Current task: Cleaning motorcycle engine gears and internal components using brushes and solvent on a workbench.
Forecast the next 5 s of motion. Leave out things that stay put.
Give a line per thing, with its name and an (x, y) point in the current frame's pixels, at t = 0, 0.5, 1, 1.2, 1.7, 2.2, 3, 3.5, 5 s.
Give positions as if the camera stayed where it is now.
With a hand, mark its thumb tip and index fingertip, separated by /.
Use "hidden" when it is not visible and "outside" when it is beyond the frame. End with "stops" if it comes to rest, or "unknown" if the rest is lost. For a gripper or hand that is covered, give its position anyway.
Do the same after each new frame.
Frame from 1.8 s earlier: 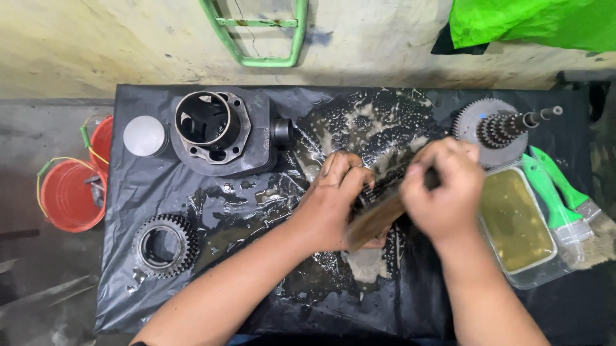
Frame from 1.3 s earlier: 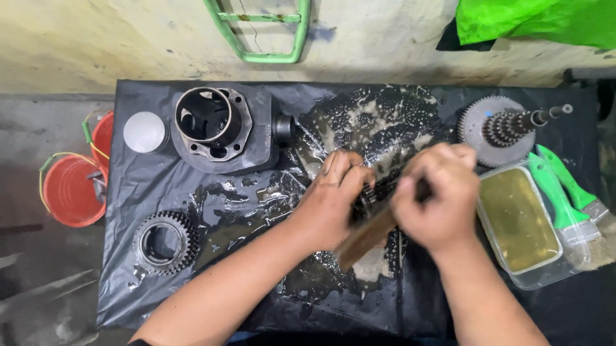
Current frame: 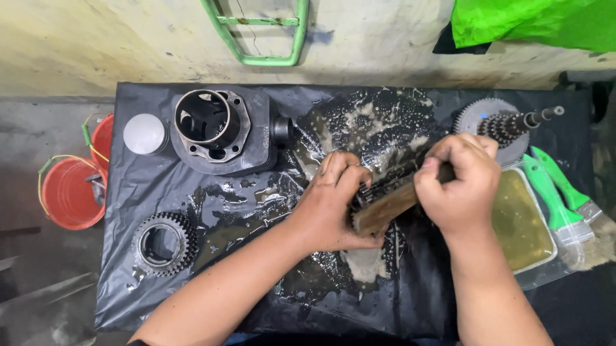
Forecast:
wooden-handled wire brush: (402, 198) (397, 202) (388, 213) (364, 236) (393, 211) (379, 229) (395, 214) (387, 226) (373, 238)
left hand: (379, 235)/(363, 186) (377, 235)/(363, 187) (378, 232)/(363, 185) (369, 219)/(367, 183) (380, 236)/(368, 184) (372, 227)/(366, 188) (376, 233)/(364, 183) (380, 233)/(366, 187) (370, 229)/(364, 188)
right hand: (426, 161)/(435, 173) (418, 164)/(428, 176) (412, 175)/(421, 186) (376, 203)/(393, 208) (416, 172)/(423, 184) (395, 183)/(406, 195) (419, 169)/(425, 183) (407, 174)/(418, 189) (389, 188)/(401, 201)

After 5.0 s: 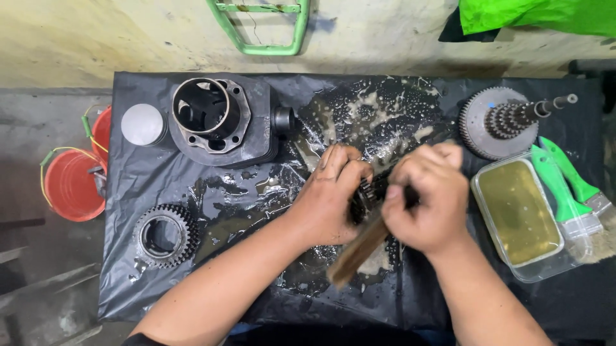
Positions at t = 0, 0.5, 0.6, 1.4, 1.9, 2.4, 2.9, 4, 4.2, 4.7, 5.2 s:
wooden-handled wire brush: (375, 231) (377, 225) (400, 193) (385, 223) (387, 214) (365, 238) (376, 226) (413, 185) (385, 230) stops
left hand: (372, 222)/(367, 180) (373, 219)/(364, 181) (377, 222)/(364, 179) (375, 225)/(362, 181) (375, 227)/(362, 180) (379, 225)/(361, 175) (375, 226)/(362, 179) (377, 240)/(372, 190) (367, 233)/(374, 191) (369, 230)/(372, 190) (370, 229)/(367, 186)
right hand: (392, 180)/(405, 193) (397, 177)/(408, 189) (426, 156)/(432, 169) (402, 171)/(416, 186) (404, 166)/(415, 179) (384, 183)/(400, 197) (394, 176)/(408, 191) (437, 146)/(443, 160) (398, 172)/(408, 188) (392, 177)/(404, 190) (390, 176)/(407, 193)

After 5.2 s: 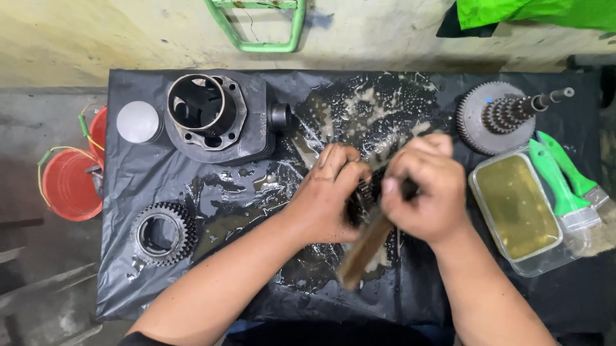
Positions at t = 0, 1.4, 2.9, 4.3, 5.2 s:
wooden-handled wire brush: (380, 227) (379, 239) (408, 178) (397, 188) (413, 176)
dark oily gear assembly with bearing: (364, 197) (361, 196) (362, 186) (356, 183) (356, 187)
left hand: (368, 224)/(365, 181) (371, 223)/(362, 178) (379, 218)/(379, 159) (376, 215)/(358, 160) (376, 219)/(362, 162)
right hand: (387, 171)/(405, 188) (375, 183)/(395, 194) (444, 132)/(435, 152) (423, 144)/(425, 157) (443, 134)/(450, 155)

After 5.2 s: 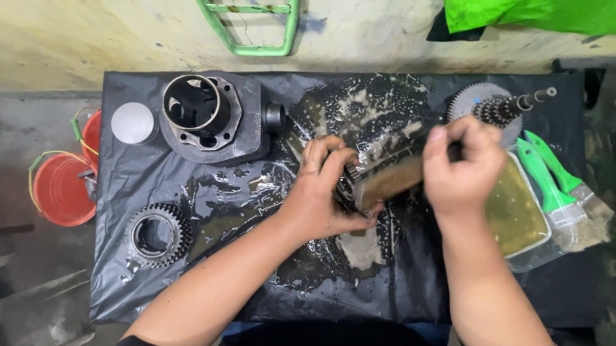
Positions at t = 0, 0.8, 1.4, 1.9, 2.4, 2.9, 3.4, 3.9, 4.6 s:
wooden-handled wire brush: (406, 173) (402, 175) (407, 169) (417, 166) (396, 183) (397, 189) (390, 204) (374, 217) (402, 172)
right hand: (435, 131)/(442, 152) (423, 134)/(434, 154) (434, 129)/(443, 149) (442, 128)/(448, 144) (423, 141)/(432, 159) (418, 143)/(425, 160) (412, 152)/(420, 166) (394, 162)/(402, 177) (430, 134)/(438, 152)

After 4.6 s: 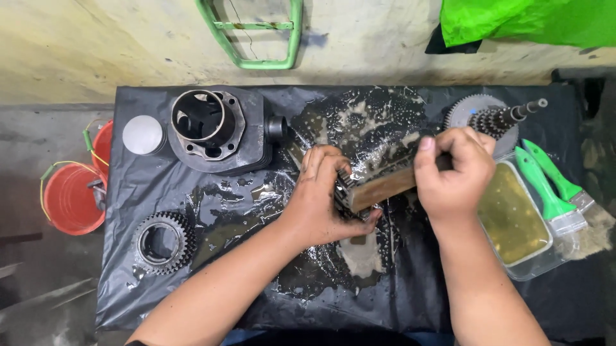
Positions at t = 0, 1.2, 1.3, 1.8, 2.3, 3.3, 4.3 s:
wooden-handled wire brush: (398, 181) (380, 202) (396, 181) (397, 184) (390, 186) (399, 174) (383, 200)
left hand: (370, 223)/(347, 175) (369, 224)/(352, 179) (371, 228)/(352, 180) (371, 229)/(353, 181) (372, 223)/(351, 169) (356, 223)/(363, 152) (362, 224)/(353, 155)
right hand: (424, 144)/(432, 161) (392, 155)/(406, 172) (420, 142)/(428, 159) (419, 142)/(426, 161) (415, 140)/(423, 161) (428, 134)/(429, 150) (399, 154)/(412, 172)

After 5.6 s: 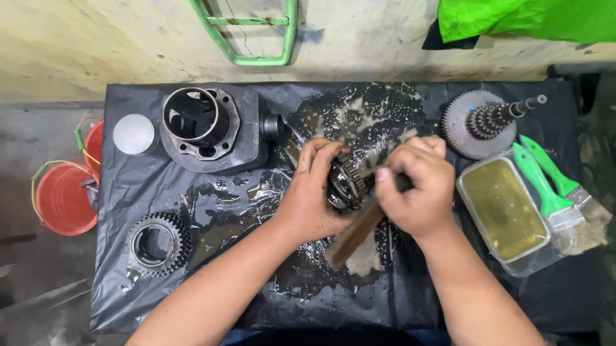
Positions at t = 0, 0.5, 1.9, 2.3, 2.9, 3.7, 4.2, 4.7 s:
wooden-handled wire brush: (372, 215) (368, 206) (382, 188) (383, 186) (385, 183) (382, 183) stops
dark oily gear assembly with bearing: (347, 182) (342, 178) (348, 173) (345, 171) (346, 167) (343, 168) stops
left hand: (363, 215)/(346, 149) (362, 214)/(339, 145) (361, 215)/(336, 132) (365, 212)/(335, 128) (369, 210)/(336, 126) (366, 209)/(335, 125) (362, 211)/(332, 128) (362, 209)/(332, 130)
right hand: (390, 160)/(400, 175) (384, 159)/(397, 178) (405, 139)/(407, 161) (406, 138)/(406, 160) (407, 136)/(406, 159) (406, 138)/(405, 158) stops

